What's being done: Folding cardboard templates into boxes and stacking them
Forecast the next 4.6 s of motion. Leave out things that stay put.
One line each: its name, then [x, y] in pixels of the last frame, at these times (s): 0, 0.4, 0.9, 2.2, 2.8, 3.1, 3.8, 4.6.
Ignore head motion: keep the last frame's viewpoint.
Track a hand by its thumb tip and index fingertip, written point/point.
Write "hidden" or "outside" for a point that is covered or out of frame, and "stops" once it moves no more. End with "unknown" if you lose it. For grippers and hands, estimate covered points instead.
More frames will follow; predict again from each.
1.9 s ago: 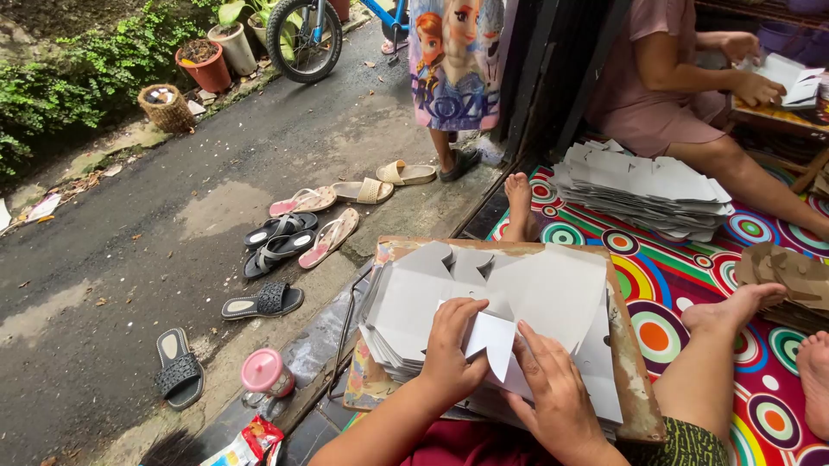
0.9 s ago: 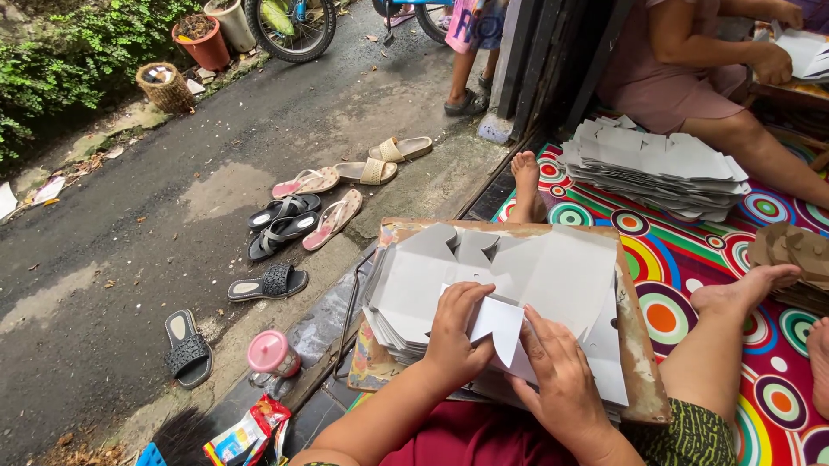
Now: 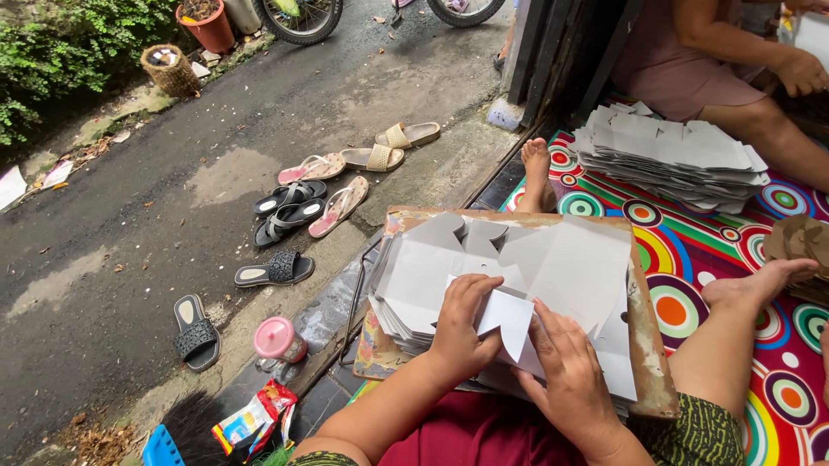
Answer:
left hand: [496, 326]/[500, 282] [498, 327]/[500, 281] [497, 327]/[502, 282] [497, 329]/[502, 282] [499, 331]/[502, 285] [500, 333]/[503, 287] [518, 342]/[510, 288] [519, 322]/[516, 295]
right hand: [518, 367]/[531, 316] [522, 367]/[533, 316] [522, 367]/[534, 316] [523, 366]/[534, 315] [527, 369]/[537, 318] [533, 365]/[538, 322] [550, 359]/[546, 311] [544, 363]/[532, 320]

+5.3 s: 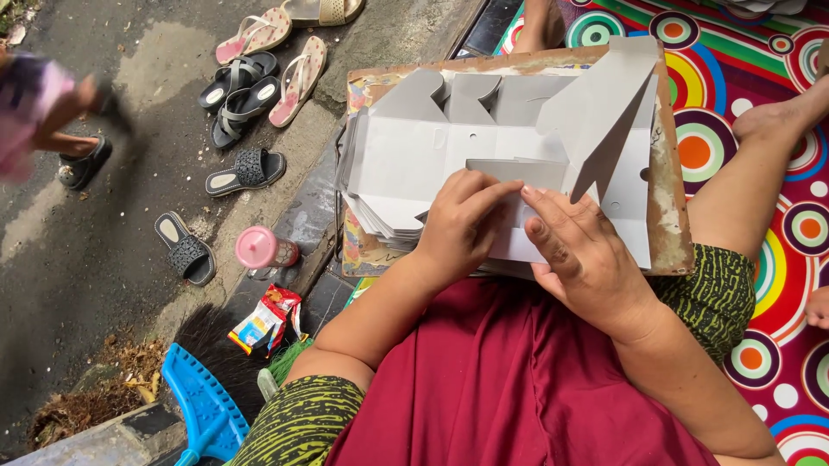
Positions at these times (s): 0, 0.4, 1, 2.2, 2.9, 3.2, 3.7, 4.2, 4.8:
white cardboard box template: [551, 175] [552, 176] [542, 169] [540, 175] [542, 172] [546, 181] [566, 200] [560, 198] [553, 199]
left hand: [503, 204]/[520, 186] [508, 213]/[517, 163] [522, 241]/[511, 222] [481, 156]/[500, 130] [480, 163]/[502, 136] [476, 163]/[522, 105] [570, 181]/[551, 140] [567, 165]/[541, 137] [496, 245]/[511, 166]
right hand: [538, 252]/[522, 218] [540, 249]/[537, 234] [605, 231]/[606, 194] [598, 225]/[611, 212] [586, 216]/[618, 165] [586, 228]/[609, 176] [624, 221]/[633, 168] [618, 220]/[628, 170] [615, 236]/[619, 172]

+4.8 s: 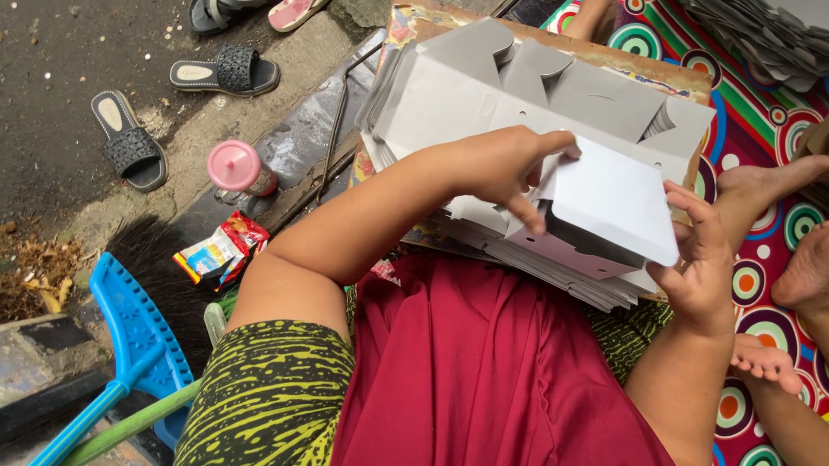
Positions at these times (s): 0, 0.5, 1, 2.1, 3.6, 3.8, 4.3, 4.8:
white cardboard box template: [512, 123] [512, 123] [512, 123] [512, 123] [554, 168] [554, 168] [559, 164] [554, 160]
left hand: [535, 239]/[570, 161] [543, 228]/[577, 164] [544, 236]/[575, 175] [518, 251]/[534, 213] [547, 202]/[539, 211] [552, 205]/[545, 211] [557, 218]/[554, 213] [509, 192]/[501, 204]
right hand: [648, 259]/[672, 198] [629, 265]/[650, 215] [627, 280]/[629, 227] [772, 148]/outside [651, 246]/[656, 251] [637, 242]/[639, 247] [621, 243]/[618, 243] [635, 235]/[631, 235]

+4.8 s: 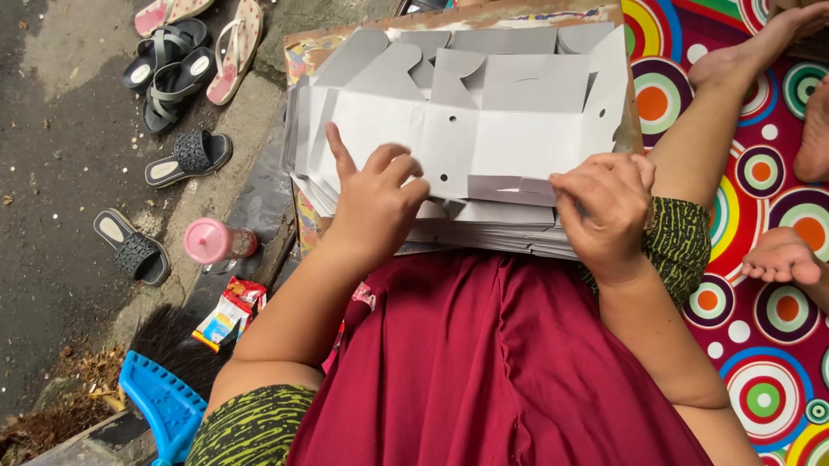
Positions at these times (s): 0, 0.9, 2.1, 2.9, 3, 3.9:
white cardboard box template: [469, 132] [491, 110] [506, 96] [492, 94] [485, 117] [481, 131]
left hand: [423, 181]/[419, 195] [460, 138]/[463, 156] [482, 197]/[501, 166] [479, 201]/[442, 94] [471, 182]/[436, 80] [484, 159]/[379, 57]
right hand: [555, 180]/[549, 182] [546, 182]/[535, 183] [534, 181]/[528, 191] [675, 231]/outside [637, 198]/[713, 118] [538, 189]/[547, 161]

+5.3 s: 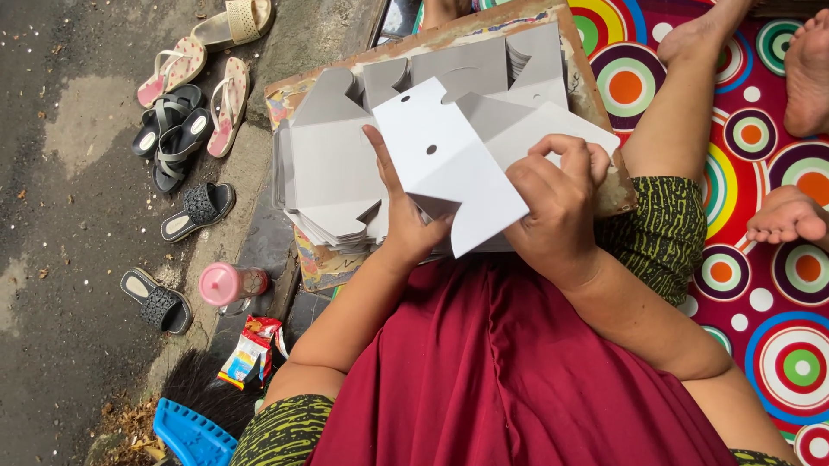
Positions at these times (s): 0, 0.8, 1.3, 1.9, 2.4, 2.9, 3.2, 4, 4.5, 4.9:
white cardboard box template: [473, 168] [472, 170] [482, 171] [448, 177] [446, 166] [458, 136] [455, 127] [460, 124] [457, 123] [459, 111]
left hand: [461, 224]/[362, 133] [457, 222]/[387, 139] [466, 207]/[384, 156] [441, 208]/[411, 167] [371, 190]/[336, 172] [429, 226]/[410, 197] [437, 202]/[423, 210] [444, 192]/[436, 205] [445, 193]/[451, 177] [427, 39]/outside
right hand: [487, 178]/[509, 193] [487, 185]/[502, 149] [489, 180]/[488, 142] [450, 177]/[455, 115] [487, 243]/[481, 217] [485, 182]/[467, 163] [479, 183]/[459, 168] [472, 181]/[461, 173] [481, 177]/[464, 162] [548, 196]/[525, 178]

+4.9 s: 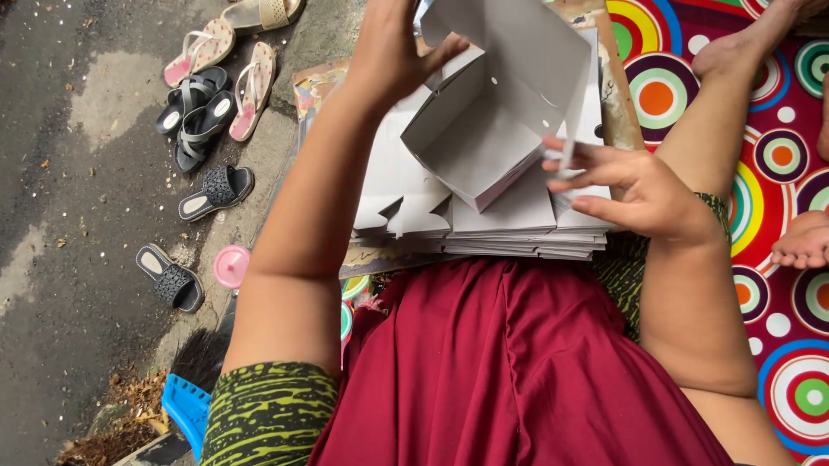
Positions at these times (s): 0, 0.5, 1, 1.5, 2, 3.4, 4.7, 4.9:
white cardboard box template: [490, 114] [482, 131] [482, 143] [506, 156] [525, 161] [501, 161] hidden hidden
left hand: [463, 41]/outside [415, 99]/[420, 100] [420, 120]/[417, 114] [460, 159]/[471, 97] [499, 173]/[484, 115] [460, 204]/[459, 137] [461, 239]/[462, 201] [460, 228]/[462, 199]
right hand: [573, 205]/[551, 185] [539, 177]/[564, 122] [538, 171]/[552, 118] [552, 183]/[564, 128] [577, 173]/[578, 124] [559, 200]/[554, 154] unknown

